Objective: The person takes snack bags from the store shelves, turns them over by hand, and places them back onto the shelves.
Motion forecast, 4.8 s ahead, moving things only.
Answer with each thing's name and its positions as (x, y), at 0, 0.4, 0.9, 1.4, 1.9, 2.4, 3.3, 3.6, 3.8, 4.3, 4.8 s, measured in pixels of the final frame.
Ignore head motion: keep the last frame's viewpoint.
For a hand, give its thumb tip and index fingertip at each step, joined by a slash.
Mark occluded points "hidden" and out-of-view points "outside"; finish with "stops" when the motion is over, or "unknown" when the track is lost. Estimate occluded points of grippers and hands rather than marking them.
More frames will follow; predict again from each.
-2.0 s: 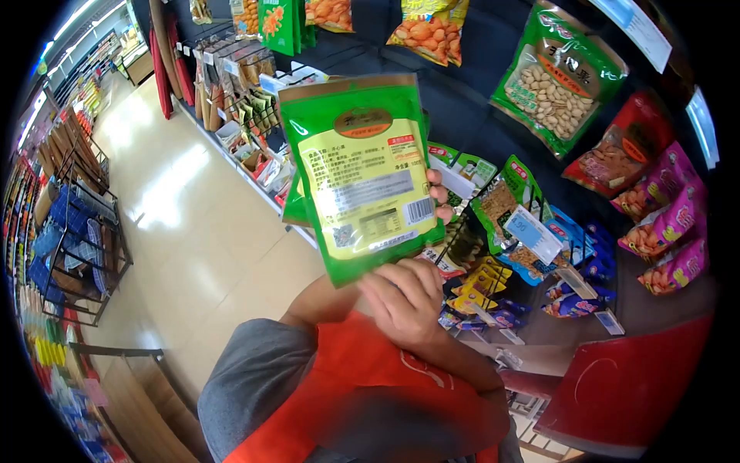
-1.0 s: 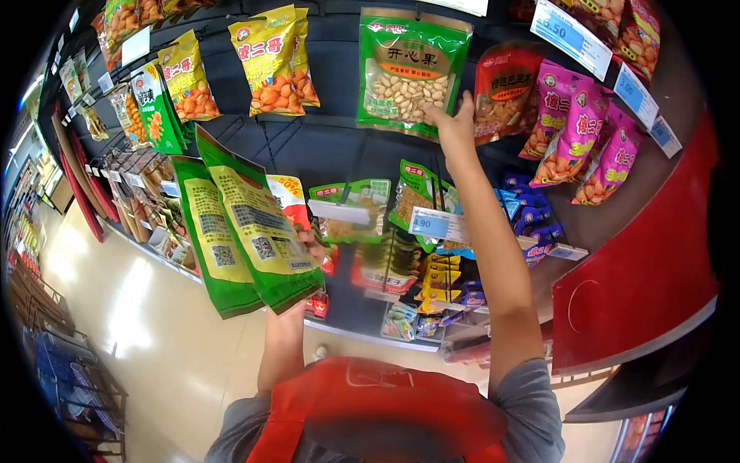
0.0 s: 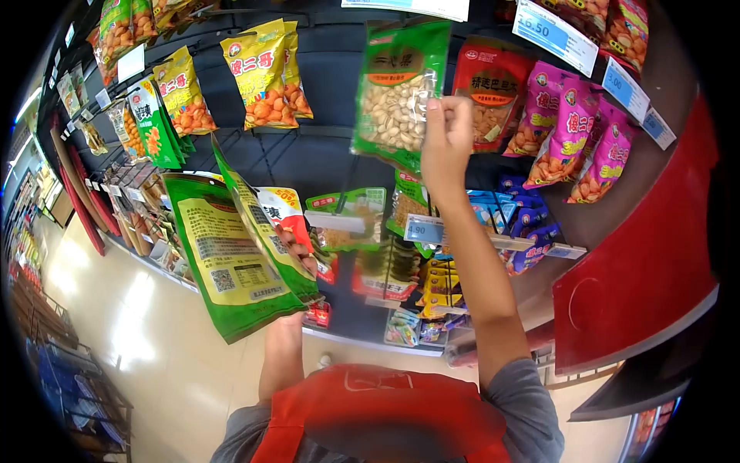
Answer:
green pistachio bag: (225, 257) (217, 257) (227, 290) (210, 334) (200, 325) (195, 320) (198, 289) (175, 298) (162, 299) (130, 261) (156, 223)
green pistachio bag: (264, 226) (262, 225) (248, 281) (237, 341) (221, 332) (216, 328) (240, 269) (227, 282) (207, 282) (169, 247) (210, 219)
green pistachio bag: (400, 90) (393, 104) (245, 234) (226, 259) (224, 261) (230, 259) (269, 235) (251, 238) (232, 235) (195, 210) (240, 180)
green pistachio bag: hidden hidden (400, 83) (400, 83) (400, 83) (400, 83) (400, 83) (400, 77) (403, 78) (392, 79) (342, 65)
left hand: (259, 247)/(277, 228) (256, 248)/(277, 227) (254, 253)/(271, 227) (260, 272)/(280, 244) (261, 276)/(284, 248) (263, 273)/(285, 245) (260, 259)/(279, 230) (246, 266)/(258, 238) (225, 263)/(241, 236) (184, 226)/(201, 202) (193, 206)/(213, 189)
right hand: (432, 102)/(433, 108) (476, 118)/(478, 126) (304, 306)/(308, 291) (278, 359)/(254, 335) (287, 368)/(265, 342) (290, 364)/(269, 347) (308, 309)/(300, 279) (393, 91)/(423, 73) (408, 77)/(429, 71) (398, 89)/(425, 81) (282, 132)/(290, 110)

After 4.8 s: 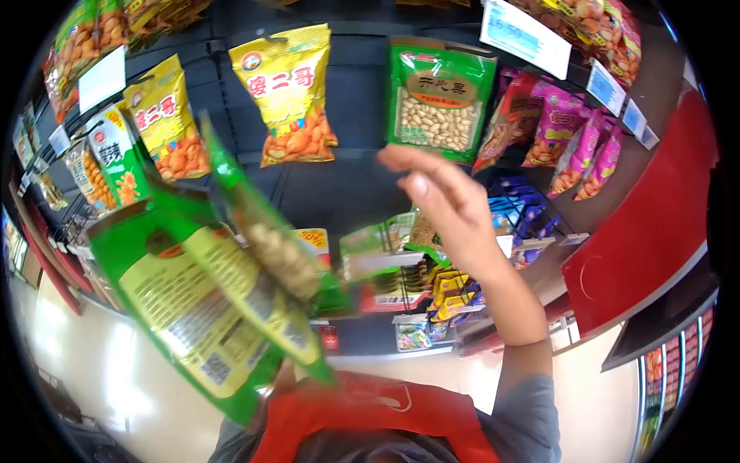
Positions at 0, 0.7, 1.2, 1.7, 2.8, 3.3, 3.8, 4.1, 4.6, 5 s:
green pistachio bag: (176, 310) (264, 324) (266, 334) (261, 337) (284, 295) (305, 322) (297, 312) (295, 310) (310, 293) (353, 241)
green pistachio bag: (249, 289) (336, 297) (351, 326) (348, 334) (351, 273) (424, 224) (478, 142) (480, 137) (468, 135) (440, 102)
green pistachio bag: (272, 231) (369, 263) (460, 150) (474, 137) (412, 110) (412, 110) hidden hidden hidden hidden
left hand: (217, 276)/(244, 251) (249, 293)/(282, 269) (263, 302)/(297, 280) (262, 307)/(297, 285) (290, 317)/(330, 300) (296, 318)/(339, 305) (294, 318)/(333, 298) (291, 320)/(330, 297) (304, 311)/(333, 291) (334, 267)/(314, 258)
right hand: (408, 187)/(395, 153) (340, 227)/(318, 188) (512, 147)/(521, 116) (529, 134)/(536, 107) (446, 164)/(453, 127) (485, 197)/(486, 157) (534, 127)/(528, 111) (534, 124)/(529, 109) (512, 114)/(507, 103) (489, 125)/(506, 101)

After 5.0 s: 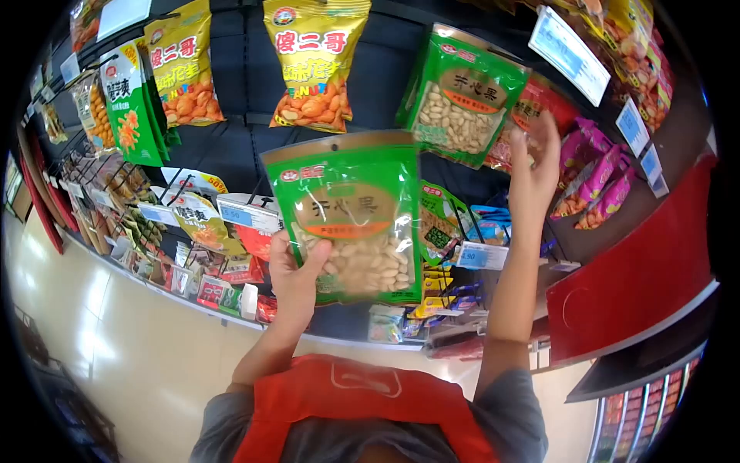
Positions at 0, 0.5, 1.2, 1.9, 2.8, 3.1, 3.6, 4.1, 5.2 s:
green pistachio bag: (349, 220) (482, 151) (489, 145) (469, 111) stops
red almond bag: (538, 113) hidden hidden (538, 139) (551, 156) (561, 172) (560, 177) (572, 184) (584, 192)
left hand: (327, 243)/(307, 230) (415, 232)/(409, 199) (427, 196)/(430, 183) (389, 244)/(391, 229) (418, 274)/(419, 268) (435, 276)/(434, 268) (512, 262)/(510, 220) (516, 274)/(509, 219) (565, 330)/(597, 287)
right hand: (513, 132)/(534, 113) (567, 119)/(563, 111) (565, 99)/(562, 94) (554, 168)/(560, 158) (578, 200)/(572, 197) (592, 222)/(586, 221) (588, 231)/(582, 228) (573, 241)/(593, 228) (574, 238)/(550, 200)

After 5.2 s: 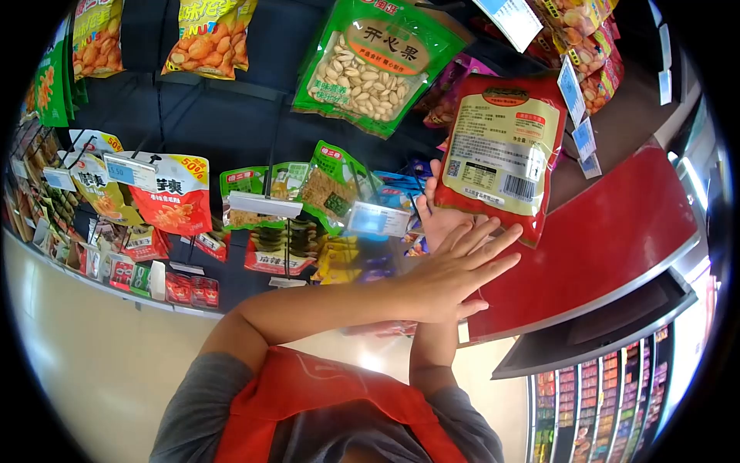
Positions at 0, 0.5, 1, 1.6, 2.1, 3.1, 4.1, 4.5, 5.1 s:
red almond bag: (502, 153) (501, 152) (500, 152) (501, 154) (489, 136) (449, 98) stops
left hand: (482, 304)/(518, 258) (480, 306)/(515, 260) (479, 306)/(510, 263) (481, 307)/(510, 261) (470, 280)/(469, 222) (390, 285)/(397, 268) (383, 377)/(387, 361) stops
right hand: (489, 204)/(462, 162) (486, 205)/(459, 162) (483, 201)/(458, 163) (490, 202)/(465, 167) (496, 196)/(502, 181) (486, 180)/(513, 181) (526, 186)/(520, 175) (534, 184)/(527, 172) (535, 184)/(529, 171)

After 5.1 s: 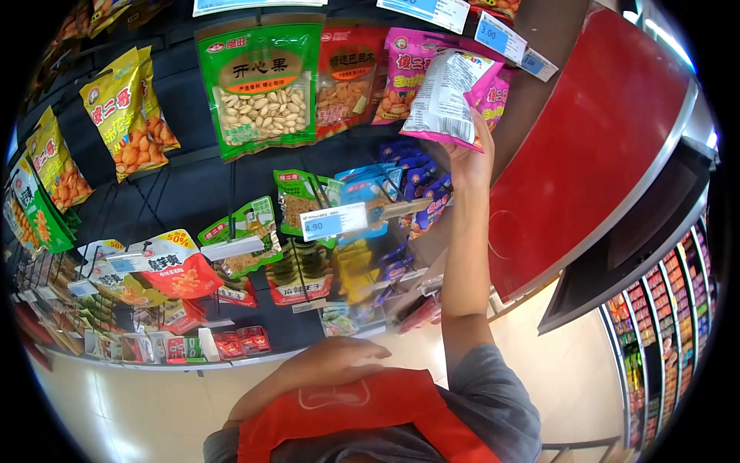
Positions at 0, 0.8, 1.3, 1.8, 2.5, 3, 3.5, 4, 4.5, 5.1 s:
pink peanut bag: (495, 98) (495, 98) (495, 98) (495, 98) (495, 98) (495, 98) (490, 102) (492, 113) stops
right hand: (476, 114)/(466, 104) (470, 117)/(465, 107) (469, 118)/(464, 107) (465, 118)/(463, 109) (459, 112)/(462, 104) (435, 110)/(447, 94) (468, 120)/(514, 115) (505, 125)/(491, 120) stops

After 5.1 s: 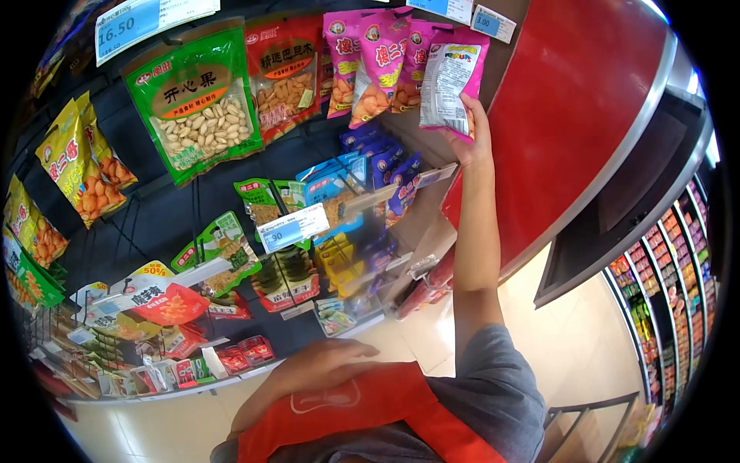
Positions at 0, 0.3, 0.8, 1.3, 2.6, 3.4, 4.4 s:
pink peanut bag: (451, 83) (451, 84) (451, 83) (451, 83) (436, 79) (442, 87) (442, 87)
right hand: (467, 96)/(452, 92) (466, 96)/(451, 92) (466, 97)/(451, 92) (465, 97)/(450, 92) (435, 107)/(443, 97) (393, 201)/(409, 183) (417, 203)/(400, 199)

